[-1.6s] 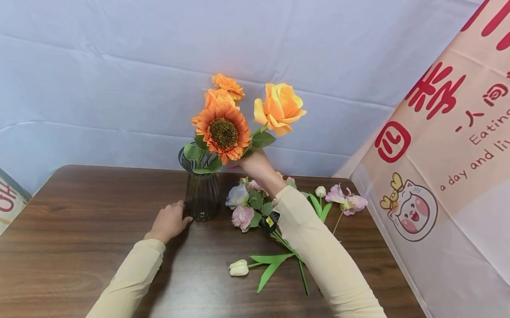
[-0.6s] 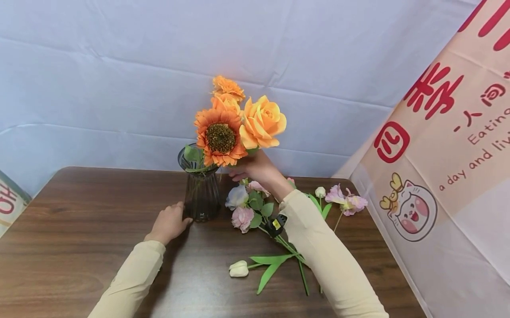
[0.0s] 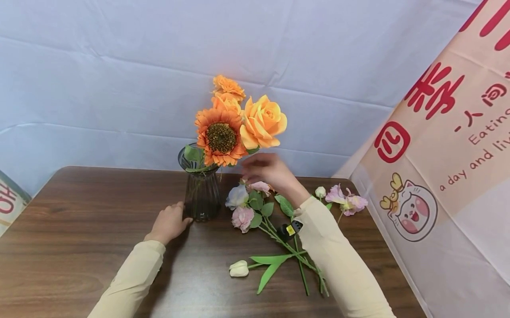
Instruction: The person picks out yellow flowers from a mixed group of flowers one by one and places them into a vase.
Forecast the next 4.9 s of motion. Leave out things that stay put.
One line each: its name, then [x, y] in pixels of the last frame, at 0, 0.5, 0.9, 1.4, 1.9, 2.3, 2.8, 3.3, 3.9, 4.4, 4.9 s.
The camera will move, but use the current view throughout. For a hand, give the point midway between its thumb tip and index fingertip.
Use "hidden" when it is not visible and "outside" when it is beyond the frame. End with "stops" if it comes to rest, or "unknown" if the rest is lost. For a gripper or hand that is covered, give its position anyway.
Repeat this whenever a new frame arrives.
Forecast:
small yellow-orange rose with leafy stem: [285, 205] [285, 205] [285, 205] [285, 205] [285, 205] [285, 205] [285, 205] [292, 203] [291, 202] [293, 202] [297, 198]
right hand: [248, 167] [263, 169] [277, 177] [295, 190] [307, 203] [311, 215] [308, 224] stops

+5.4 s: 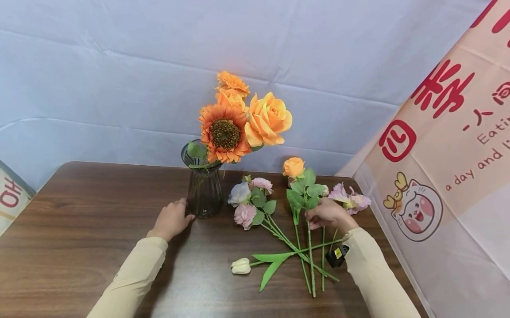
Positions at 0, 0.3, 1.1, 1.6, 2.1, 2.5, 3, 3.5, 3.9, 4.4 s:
small yellow-orange rose with leafy stem: [305, 193] [311, 188] [324, 182] [329, 180] [333, 180] [334, 180] [337, 178] [339, 176] [343, 171] [342, 162]
right hand: [313, 219] [314, 217] [318, 206] [317, 202] [316, 201] [314, 199] [313, 194] [315, 191] [317, 185] [312, 175]

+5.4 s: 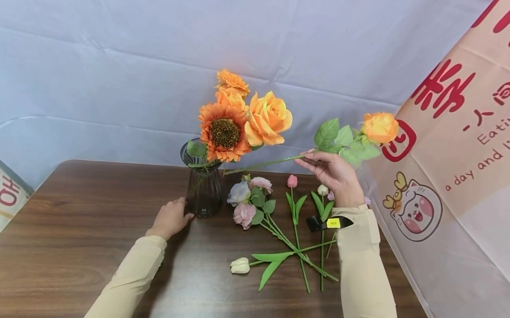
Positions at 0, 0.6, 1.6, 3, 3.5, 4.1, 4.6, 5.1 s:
small yellow-orange rose with leafy stem: [347, 144] [351, 140] [341, 137] [331, 129] [325, 130] [315, 130] [312, 129] [309, 127]
right hand: [314, 154] [318, 148] [305, 146] [286, 141] [277, 142] [268, 146] [265, 147] [261, 146]

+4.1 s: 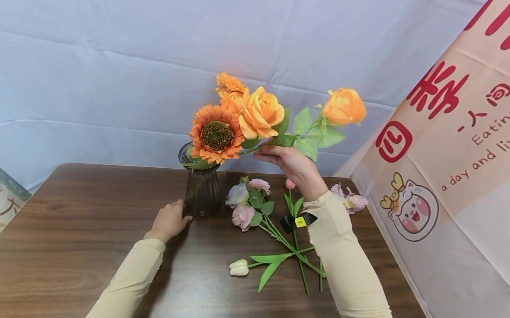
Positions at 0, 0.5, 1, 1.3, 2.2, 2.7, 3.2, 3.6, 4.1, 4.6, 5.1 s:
small yellow-orange rose with leafy stem: [314, 132] [310, 130] [307, 129] [302, 129] [294, 124] [288, 122] [284, 120] [278, 121] [275, 124] stops
right hand: [267, 148] [264, 149] [260, 148] [256, 146] [248, 144] [246, 145] [244, 143] [242, 148] [238, 151] stops

